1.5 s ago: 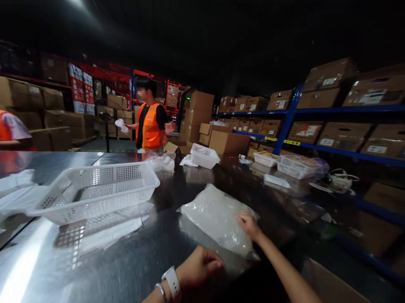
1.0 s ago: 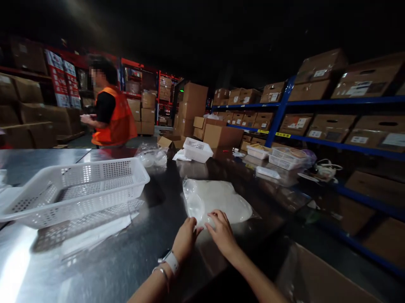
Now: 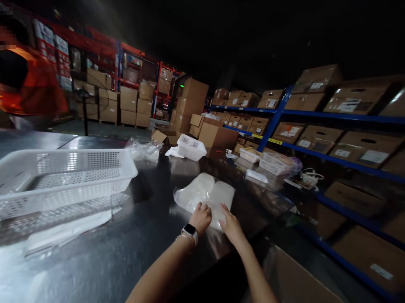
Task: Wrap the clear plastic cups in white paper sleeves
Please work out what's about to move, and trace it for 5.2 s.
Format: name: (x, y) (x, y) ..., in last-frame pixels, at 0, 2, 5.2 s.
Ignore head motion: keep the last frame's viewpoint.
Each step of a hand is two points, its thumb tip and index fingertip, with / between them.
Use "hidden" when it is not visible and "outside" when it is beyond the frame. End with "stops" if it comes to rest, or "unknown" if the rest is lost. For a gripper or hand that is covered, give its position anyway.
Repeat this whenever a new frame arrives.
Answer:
clear plastic bag of cups: (204, 198) (199, 192) (197, 177)
left hand: (210, 215)/(211, 216) (195, 202)/(196, 203) (67, 211)/(75, 215)
right hand: (221, 219)/(218, 203) (210, 215)/(205, 203) (172, 194)/(165, 193)

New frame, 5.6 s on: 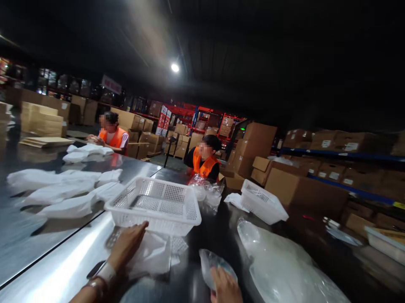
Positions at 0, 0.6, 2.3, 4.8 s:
clear plastic cup: (220, 265) (217, 270) outside hidden
white paper sleeve: (153, 257) (152, 253) (181, 269) (213, 276)

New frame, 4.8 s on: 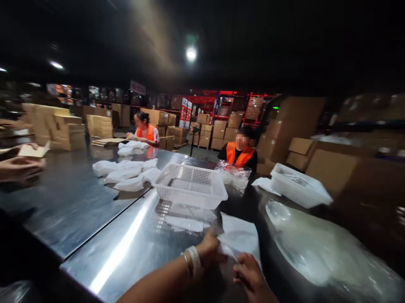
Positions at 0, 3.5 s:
white paper sleeve: (239, 237) (227, 269)
right hand: (239, 270)/(238, 278) outside

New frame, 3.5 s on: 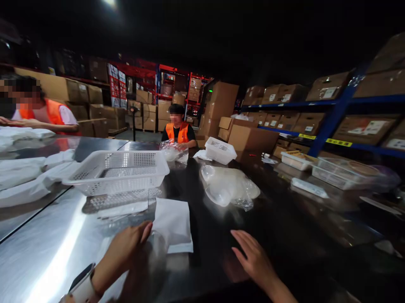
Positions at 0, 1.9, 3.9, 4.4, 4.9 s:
white paper sleeve: hidden hidden (127, 201) (127, 201) (133, 196)
left hand: (150, 226)/(152, 229) (161, 214)/(154, 233) (110, 181)/(116, 186) (119, 204)/(122, 206) (123, 201)/(132, 203)
right hand: (225, 248)/(219, 232) (190, 219)/(193, 228) (194, 204)/(195, 203) (221, 188)/(215, 182) (220, 193)/(217, 196)

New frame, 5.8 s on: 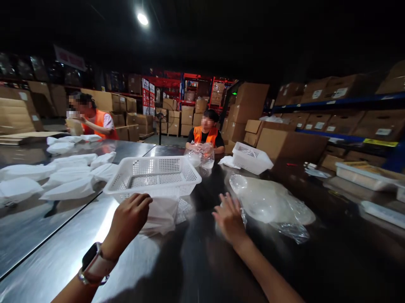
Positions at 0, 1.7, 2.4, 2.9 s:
clear plastic cup: (240, 217) (220, 205) (211, 204) (211, 204)
white paper sleeve: (158, 215) (208, 240) (203, 237) (200, 232)
left hand: (147, 201)/(153, 201) (191, 256)/(192, 258) (191, 254)/(193, 256) (189, 246)/(188, 248)
right hand: (213, 215)/(210, 211) (227, 211)/(218, 213) (225, 206)/(216, 208) (217, 213)/(209, 206)

